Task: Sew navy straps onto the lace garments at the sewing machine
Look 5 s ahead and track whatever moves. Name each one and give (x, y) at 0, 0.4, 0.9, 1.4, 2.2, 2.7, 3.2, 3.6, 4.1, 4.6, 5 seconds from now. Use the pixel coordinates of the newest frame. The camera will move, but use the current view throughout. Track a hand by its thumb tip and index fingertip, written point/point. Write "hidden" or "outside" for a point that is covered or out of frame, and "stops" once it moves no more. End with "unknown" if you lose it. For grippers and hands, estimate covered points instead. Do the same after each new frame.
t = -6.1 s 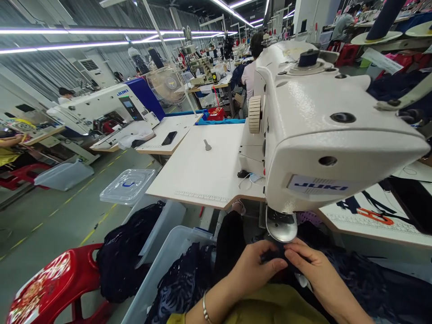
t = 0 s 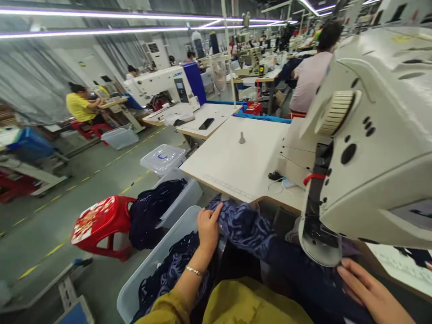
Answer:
navy lace garment: (260, 238) (247, 235) (248, 232) stops
navy lace garment: hidden (354, 304) (348, 281) (339, 295) (350, 285) (334, 282) (336, 293) (340, 291) (337, 288) (340, 289) (332, 283)
left hand: (221, 217)/(224, 208) (248, 247)/(243, 237) (315, 260)/(319, 277) (296, 240)/(300, 250) outside/(324, 257) (316, 244)/(313, 227) (322, 263)/(325, 247) (320, 263)/(328, 244) (319, 260)/(328, 242) (318, 260)/(328, 243) (318, 261)/(320, 238)
right hand: (337, 263)/(328, 256) (314, 268)/(317, 277) (357, 294)/(351, 301) (354, 319)/outside (327, 291)/(316, 300) (346, 259)/(338, 254) (349, 247)/(341, 237) (342, 239)/(328, 235) (341, 239)/(331, 238) (341, 240)/(329, 235) (338, 238)/(328, 229)

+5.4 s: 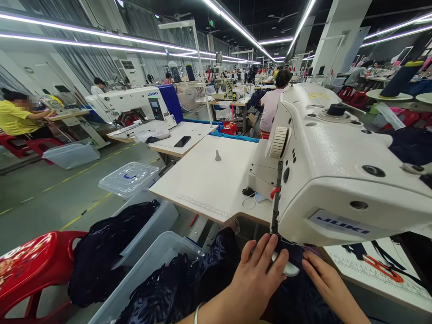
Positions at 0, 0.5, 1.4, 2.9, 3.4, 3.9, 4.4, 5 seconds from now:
navy lace garment: (297, 297) (306, 298) (300, 295) (318, 293) (307, 293) (308, 299) (304, 299) (303, 298)
navy strap: hidden hidden hidden (353, 230) (367, 241) (312, 248) (297, 246) (295, 249)
left hand: (283, 274)/(287, 253) (267, 260)/(270, 262) (279, 276)/(292, 257) (268, 261)/(291, 252) (277, 271)/(283, 269) (295, 276)/(294, 262) (291, 282)/(300, 271) (289, 279)/(298, 268)
right hand: (301, 261)/(297, 259) (346, 288)/(341, 289) (302, 245)/(300, 246) (351, 235)/(355, 240) (376, 257)/(364, 260) (311, 238)/(311, 245) (301, 244)/(303, 251) (300, 244)/(302, 249)

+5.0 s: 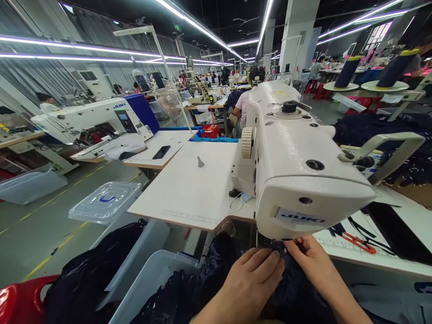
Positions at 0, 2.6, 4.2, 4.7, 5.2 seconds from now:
navy lace garment: (294, 292) (297, 279) (274, 258) (267, 259) (265, 284)
navy strap: (282, 243) hidden hidden hidden (348, 253)
left hand: (279, 277)/(285, 263) (291, 275)/(280, 249) unknown

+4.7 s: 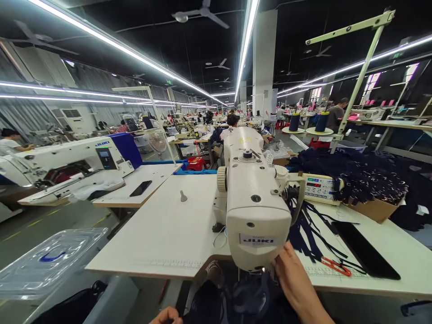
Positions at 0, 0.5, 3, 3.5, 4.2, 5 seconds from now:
navy lace garment: (251, 302) outside hidden outside outside outside
navy strap: hidden (323, 278) hidden (273, 306) outside (279, 288)
right hand: (276, 240)/(272, 241) (357, 250)/(352, 248) unknown

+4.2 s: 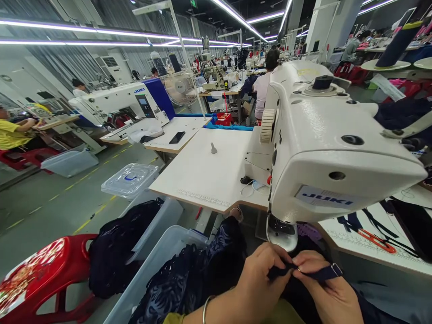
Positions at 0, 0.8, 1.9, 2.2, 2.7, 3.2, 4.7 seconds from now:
navy lace garment: (297, 290) (297, 284) (299, 271) (300, 277) (295, 279) (296, 282) (298, 270)
navy strap: (324, 273) (309, 239) (293, 229) (297, 230) (311, 241) (318, 258) (292, 229)
left hand: (289, 271)/(282, 277) (285, 265)/(276, 253) (276, 253)/(292, 247) (296, 264)/(293, 247) (292, 248)/(291, 248) (290, 252)/(292, 257) (281, 256)/(291, 250)
right hand: (297, 271)/(303, 276) (293, 247)/(291, 246) (297, 226)/(293, 225) (295, 236)/(301, 247) (302, 251)/(298, 251) (304, 262)/(298, 263) (296, 223)/(292, 219)

